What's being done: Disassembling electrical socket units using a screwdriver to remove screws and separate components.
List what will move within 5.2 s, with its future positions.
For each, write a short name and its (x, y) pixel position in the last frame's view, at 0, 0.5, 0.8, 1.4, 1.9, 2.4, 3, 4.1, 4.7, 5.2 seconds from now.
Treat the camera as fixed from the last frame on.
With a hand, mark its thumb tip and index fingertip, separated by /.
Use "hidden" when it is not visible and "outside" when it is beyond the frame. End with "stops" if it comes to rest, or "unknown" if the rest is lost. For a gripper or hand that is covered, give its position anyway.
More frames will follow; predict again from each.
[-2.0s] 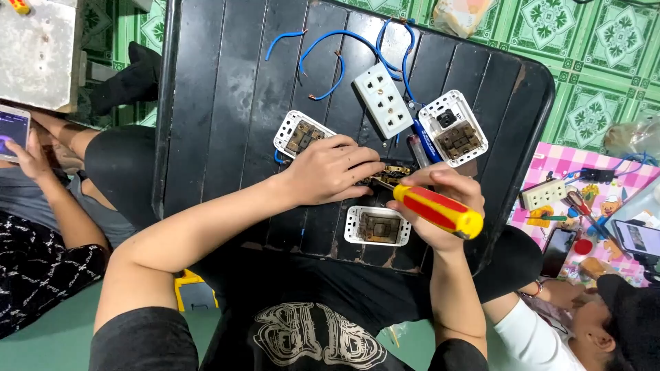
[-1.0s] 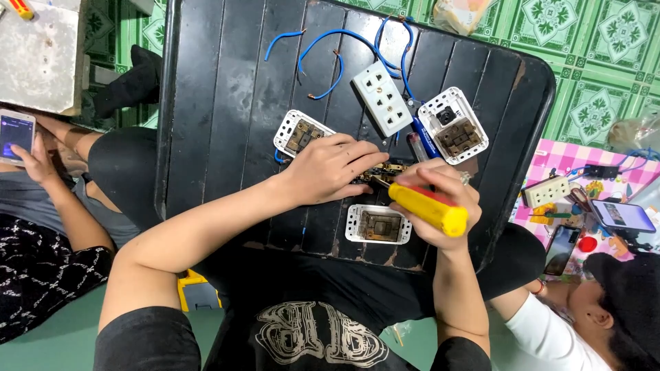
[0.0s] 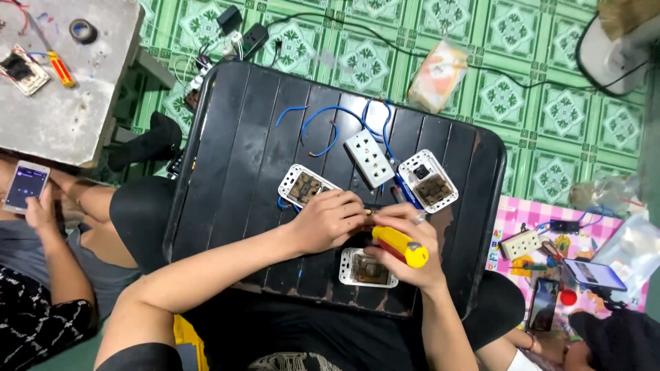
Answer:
yellow and red screwdriver: (397, 244) (403, 232) (403, 244) (415, 235) (400, 234) (408, 233) (406, 235) (413, 244) (394, 241) (386, 239)
left hand: (365, 224)/(363, 222) (364, 221)/(364, 222) (368, 224)/(370, 220) (365, 230)/(375, 219) (360, 225)/(371, 219) (366, 221)/(371, 220) (362, 225)/(372, 218) (368, 226)/(374, 218) (362, 226)/(377, 222) (370, 225)/(367, 218)
right hand: (366, 245)/(374, 219) (373, 235)/(375, 213) (373, 246)/(383, 227) (379, 237)/(389, 213) (382, 237)/(387, 216) (379, 238)/(395, 220) (389, 240)/(393, 217) (379, 247)/(391, 220) (388, 243)/(392, 224) (390, 238)/(396, 221)

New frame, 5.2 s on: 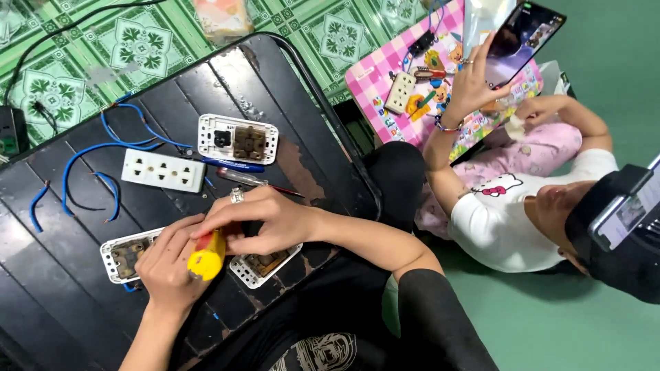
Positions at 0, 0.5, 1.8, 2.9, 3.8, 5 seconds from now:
yellow and red screwdriver: (209, 254) (188, 252) (189, 257) (192, 248) (186, 244) (184, 244)
left hand: (214, 235)/(209, 228) (209, 241)/(192, 226) (203, 242)/(193, 225) (204, 242)/(195, 231) (203, 242)/(190, 228) unknown
right hand: (221, 243)/(196, 234) (215, 244)/(186, 228) (212, 249)/(186, 236) (216, 250)/(189, 228) (215, 243)/(195, 225) (195, 250)/(175, 235)

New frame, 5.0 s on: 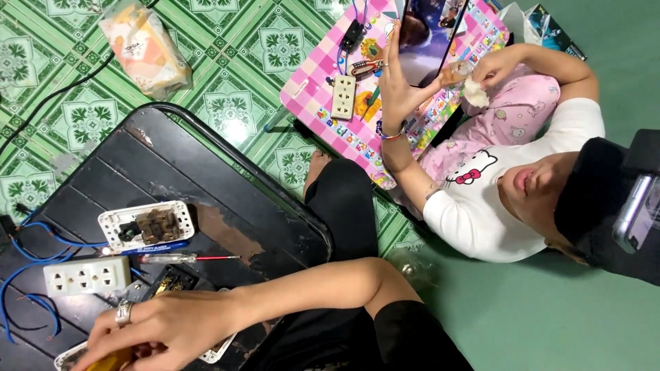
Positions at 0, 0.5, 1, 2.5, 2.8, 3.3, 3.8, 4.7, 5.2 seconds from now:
yellow and red screwdriver: (106, 362) (105, 369) outside outside outside (141, 350) (141, 346) (174, 245) (153, 280)
right hand: (126, 359)/(87, 362) (130, 367)/(84, 366) (130, 366)/(90, 364) outside outside/(85, 365) (142, 366)/(110, 352) (136, 362)/(124, 335) (180, 267)/(170, 226) (152, 310)/(143, 269)

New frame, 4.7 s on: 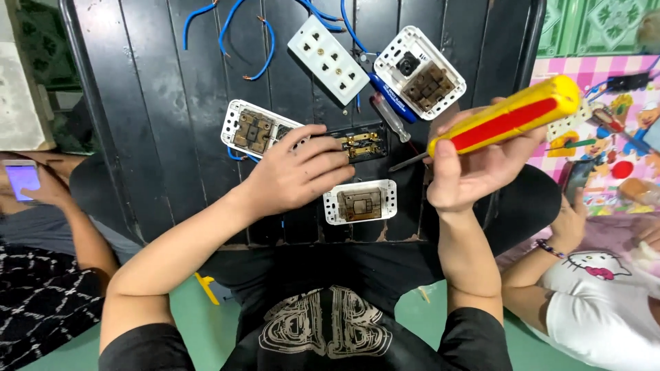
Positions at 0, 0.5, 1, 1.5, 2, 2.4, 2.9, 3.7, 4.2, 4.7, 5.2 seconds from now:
yellow and red screwdriver: (490, 125) (423, 129) (419, 132) (494, 161) (496, 174) (493, 205) (445, 181) (434, 194) (430, 177) (420, 157) (374, 182)
left hand: (346, 174)/(352, 168) (369, 179)/(357, 176) (370, 176)/(357, 177) (359, 177)/(359, 174) (345, 171)/(338, 167) (350, 173)/(344, 171) (353, 166)/(378, 148) (349, 162)/(369, 137) (342, 158)/(366, 134) (344, 160)/(368, 137) (361, 166)/(376, 148)
right hand: (446, 141)/(538, 114) (389, 149)/(427, 112) (384, 152)/(426, 115) (459, 167)/(501, 139) (468, 175)/(506, 151) (457, 206)/(503, 189) (414, 181)/(465, 162) (390, 187)/(442, 168) (384, 167)/(438, 154) (374, 165)/(389, 134) (368, 163)/(365, 155)

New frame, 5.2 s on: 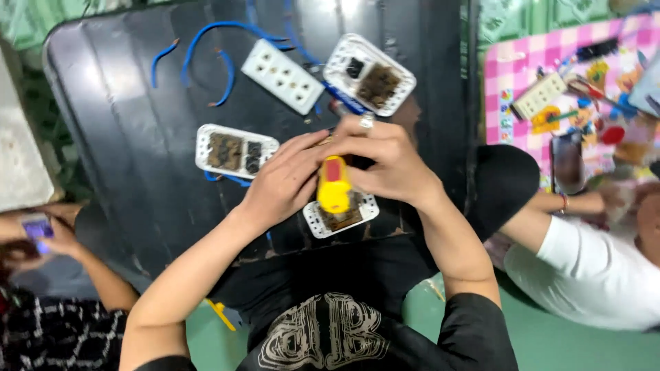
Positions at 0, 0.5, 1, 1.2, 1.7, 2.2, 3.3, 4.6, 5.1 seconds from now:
yellow and red screwdriver: (333, 181) (319, 138) (340, 168) (346, 145) (364, 162) (356, 162) (353, 182) (401, 141) (452, 116)
left hand: (324, 169)/(333, 150) (317, 170)/(323, 156) (328, 169)/(333, 152) (324, 166)/(329, 150) (311, 167)/(327, 150) (312, 168)/(330, 151) (311, 169)/(325, 147) (279, 134)/(292, 131) (314, 130)/(316, 130)
right hand: (325, 165)/(319, 158) (337, 153)/(332, 150) (335, 153)/(335, 158) (320, 160)/(321, 145) (327, 175)/(332, 121) (329, 171)/(364, 133) (349, 190)/(369, 199) (395, 134)/(464, 128) (456, 110)/(546, 96)

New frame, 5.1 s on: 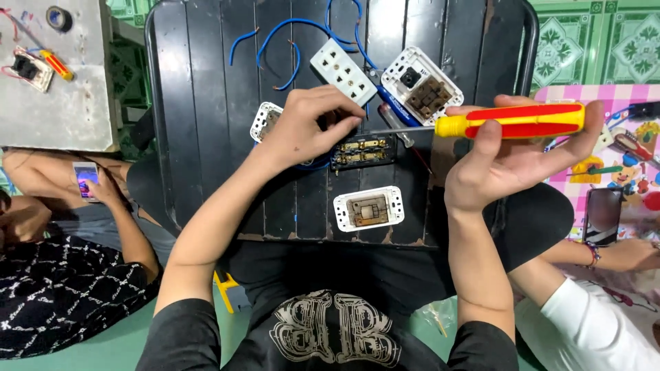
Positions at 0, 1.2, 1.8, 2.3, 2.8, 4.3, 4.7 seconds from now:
yellow and red screwdriver: (495, 123) (488, 138) (456, 155) (459, 159) (430, 158) (433, 138) (406, 147)
left hand: (360, 120)/(363, 120) (372, 139)/(383, 130) (370, 136)/(387, 128) (372, 136)/(385, 119) (371, 141)/(385, 122) (356, 139)/(377, 116) (351, 137)/(378, 115)
right hand: (499, 119)/(589, 113) (486, 139)/(581, 134) (416, 156)/(517, 159) (410, 158)/(506, 163) (397, 158)/(477, 171) (382, 142)/(382, 130) (375, 150)/(372, 143)

